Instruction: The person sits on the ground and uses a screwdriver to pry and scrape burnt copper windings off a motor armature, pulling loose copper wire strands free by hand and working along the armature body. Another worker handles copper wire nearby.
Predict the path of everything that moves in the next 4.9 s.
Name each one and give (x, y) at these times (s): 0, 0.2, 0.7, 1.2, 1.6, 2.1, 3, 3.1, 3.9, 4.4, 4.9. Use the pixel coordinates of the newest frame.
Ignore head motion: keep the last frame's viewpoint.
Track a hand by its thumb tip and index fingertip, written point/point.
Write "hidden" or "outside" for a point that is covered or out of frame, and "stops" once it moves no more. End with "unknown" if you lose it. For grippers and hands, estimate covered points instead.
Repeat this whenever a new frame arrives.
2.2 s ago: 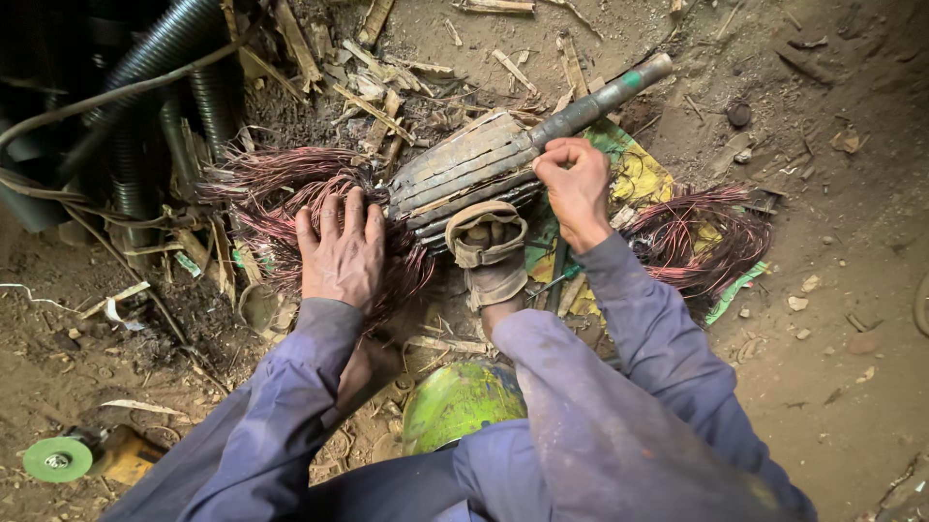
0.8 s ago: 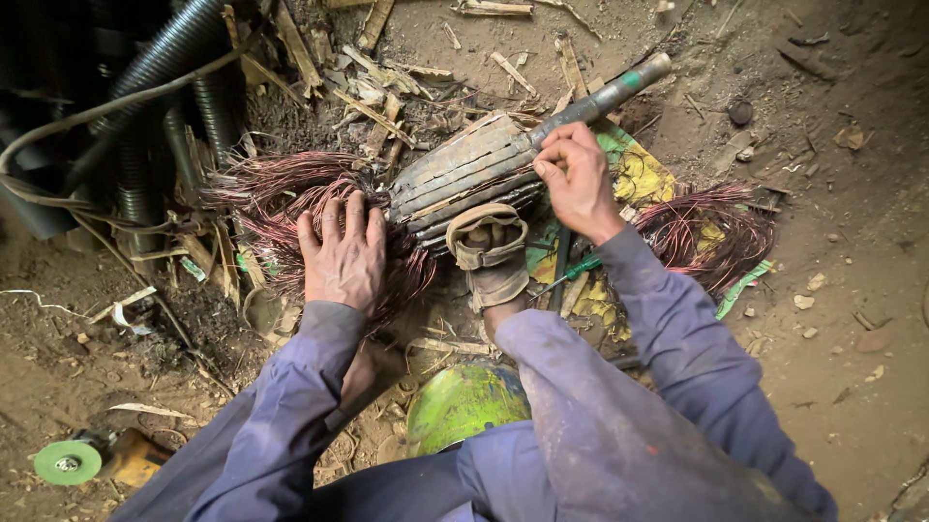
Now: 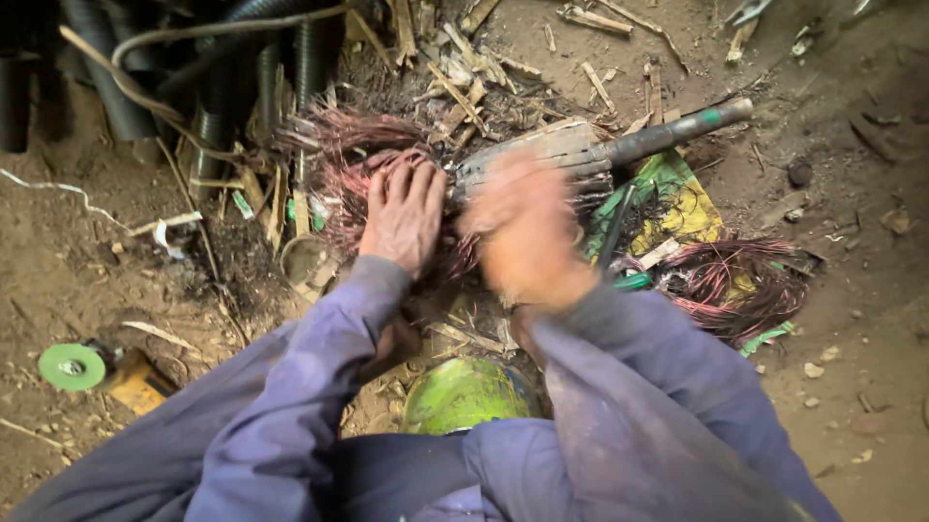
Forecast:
green-handled screwdriver: (621, 283) (621, 283) (621, 283) (621, 283) (621, 283) (621, 283) (631, 291) (624, 295) (684, 344) (667, 282) (663, 264)
left hand: (423, 212)/(435, 168) (441, 220)/(440, 173) (444, 208)/(423, 179) (448, 213)/(430, 189) (448, 213)/(432, 190) (450, 213)/(433, 192) (410, 208)/(401, 181) (399, 212)/(389, 187) (451, 232)/(440, 177) (474, 248)/(444, 178) (476, 247)/(446, 179)
right hand: (506, 160)/(505, 176) (400, 238)/(402, 241) (615, 174)/(615, 157) (607, 178)/(605, 164) (615, 181)/(612, 171) (609, 173)/(615, 161) (590, 300)/(605, 284) (587, 314)/(601, 299) (658, 326)/(674, 320) (677, 291)/(689, 283) (680, 276)/(687, 269)

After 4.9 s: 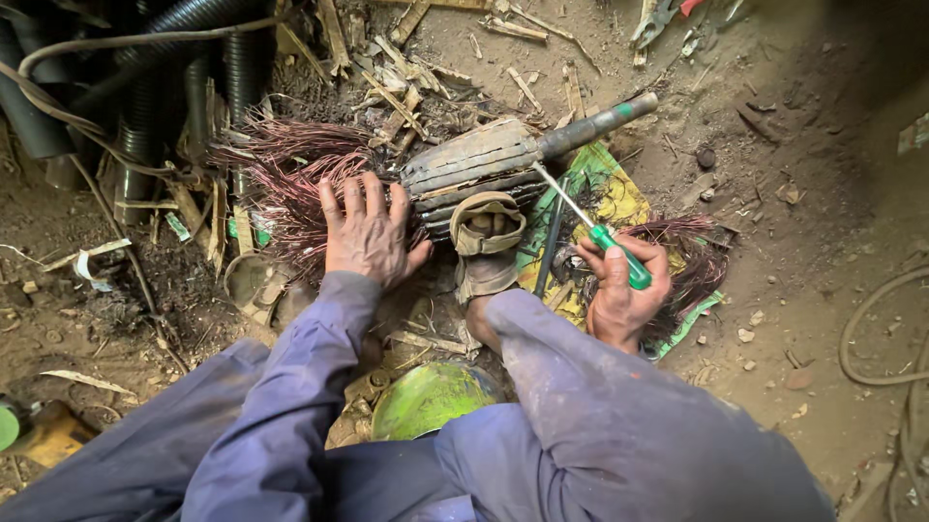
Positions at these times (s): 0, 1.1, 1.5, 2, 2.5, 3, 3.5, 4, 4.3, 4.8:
motor armature with copper windings: (469, 174) (469, 172) (468, 172) (470, 170) (469, 170) (470, 170) (469, 167) (474, 172) (475, 176) (490, 169)
green-handled screwdriver: (598, 235) (607, 197) (536, 253) (628, 95) (642, 161) (637, 155) (636, 164) (730, 224) (765, 207) (701, 132)
left hand: (428, 246)/(391, 182) (427, 241)/(390, 183) (428, 242)/(392, 188) (430, 240)/(394, 186) (428, 241)/(392, 189) (428, 242)/(390, 188) (428, 237)/(390, 181) (424, 250)/(389, 183) (414, 228)/(392, 183) (529, 219)/(532, 180)
right hand: (616, 248)/(622, 242) (597, 179)/(615, 180) (519, 257)/(520, 256) (645, 34)/(635, 71) (717, 119)/(692, 142) (714, 109)/(683, 129) (720, 85)/(688, 118) (785, 174)/(761, 166) (810, 155)/(804, 148) (703, 132)/(699, 135)

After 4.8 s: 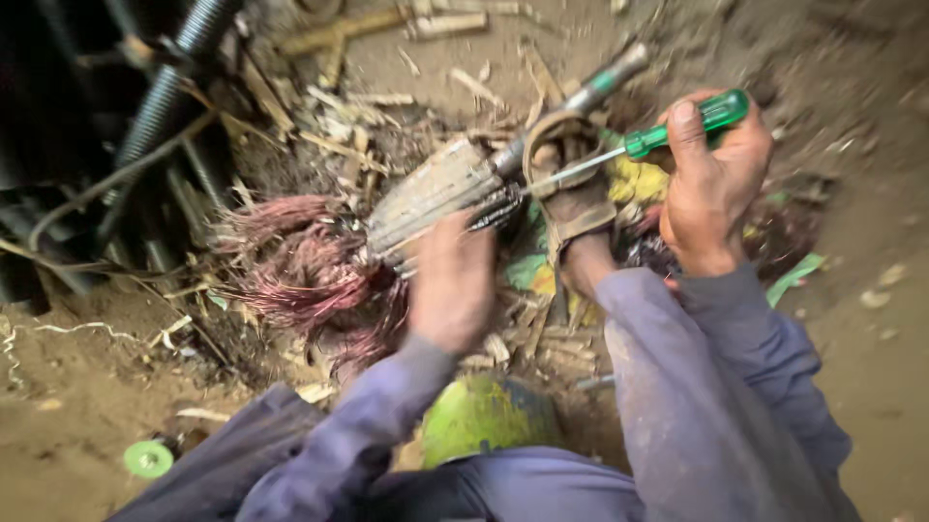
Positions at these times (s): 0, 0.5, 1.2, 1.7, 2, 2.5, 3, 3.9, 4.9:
green-handled screwdriver: (639, 144) (625, 175) (627, 184) (635, 187) (635, 192) (627, 196) (623, 200) (632, 197) (629, 209)
left hand: (493, 252)/(485, 211) (632, 178)/(629, 167) (626, 185)/(621, 175) (628, 192)/(622, 181) (629, 188)/(625, 180) (624, 205)/(619, 188) (619, 213)/(611, 192) (613, 211)/(615, 195) (628, 249)/(608, 211)
right hand: (683, 109)/(687, 108) (695, 166)/(695, 156) (703, 155)/(711, 149) (710, 160)/(716, 155) (707, 159)/(715, 152) (698, 171)/(705, 171) (687, 177)/(697, 171) (700, 170)/(711, 171) (733, 171)/(754, 165)

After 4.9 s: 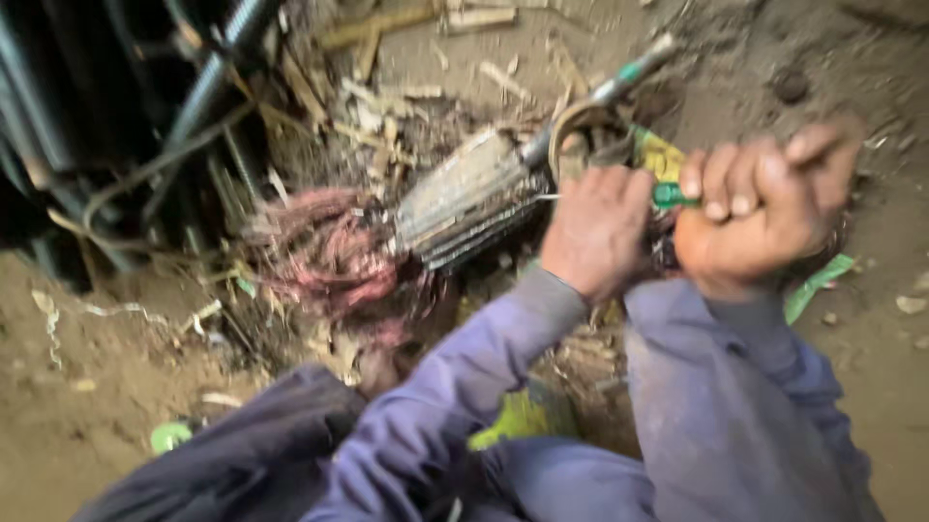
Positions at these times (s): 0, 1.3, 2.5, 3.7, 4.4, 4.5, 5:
motor armature with copper windings: (464, 200) (464, 200) (467, 202) (494, 167) (483, 193) stops
green-handled screwdriver: (658, 194) (625, 192) (656, 132) (640, 146) (627, 186) (662, 176) (642, 174)
left hand: (656, 236)/(637, 197) (657, 174)/(643, 179) (466, 260)/(421, 188) (531, 223)/(494, 145) (610, 213)/(607, 189) (646, 202)/(643, 184) (635, 192)/(636, 172)
right hand: (766, 154)/(788, 147) (683, 89)/(700, 123) (716, 83)/(724, 87) (720, 110)/(706, 118) (714, 103)/(710, 114) (778, 127)/(770, 136) (752, 147)/(716, 183)

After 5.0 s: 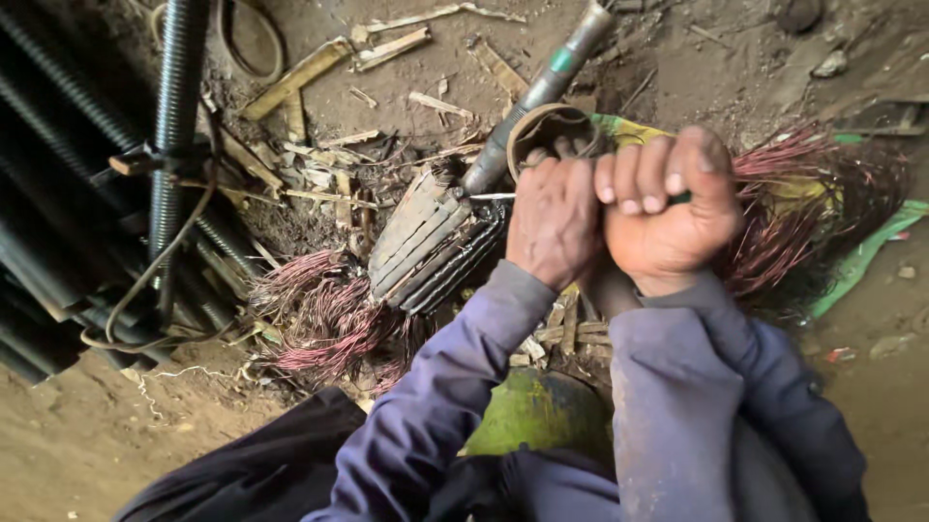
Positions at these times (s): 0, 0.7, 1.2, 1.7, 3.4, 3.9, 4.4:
motor armature with copper windings: (436, 244) (436, 244) (436, 244) (436, 244) (436, 244) (439, 228) (440, 225)
green-handled screwdriver: (595, 196) (567, 239) (585, 194) (591, 172) (563, 93) (539, 87) (516, 81)
left hand: (601, 206)/(595, 186) (587, 237)/(563, 222) (589, 193)/(578, 180) (590, 164)/(586, 163) (638, 83)/(593, 55) (472, 262)/(405, 200) (474, 264)/(408, 198)
right hand: (707, 161)/(679, 199) (626, 128)/(634, 172) (680, 127)/(667, 174) (690, 69)/(680, 120) unknown

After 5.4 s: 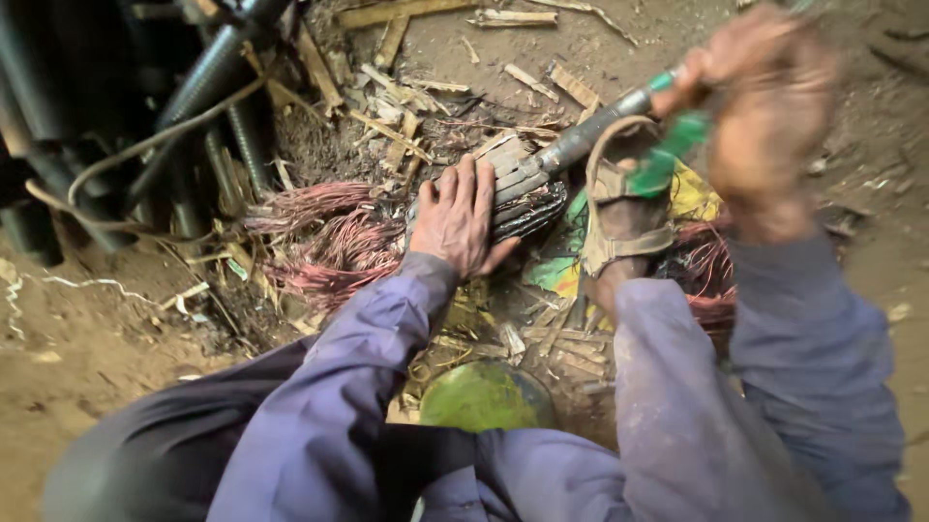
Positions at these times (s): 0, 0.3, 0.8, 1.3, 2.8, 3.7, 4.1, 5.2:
motor armature with copper windings: (501, 188) (498, 190) (498, 197) (514, 194) (495, 192) (487, 199) (482, 200) (494, 187)
thin dark strip: hidden hidden hidden hidden (625, 208) (630, 188) (650, 202) (641, 187)
left hand: (511, 243)/(480, 162) (513, 241)/(482, 157) (496, 248)/(500, 153) (493, 244)/(494, 153) (474, 222)/(456, 232) (414, 236)/(397, 225) (358, 231)/(353, 220) (476, 223)/(459, 225)
right hand: (731, 39)/(713, 88) (670, 86)/(666, 77) (708, 162)/(672, 149) (725, 216)/(716, 196) (622, 227)/(624, 225) (622, 219)/(623, 225) (630, 225)/(633, 226) (625, 219)/(628, 219)

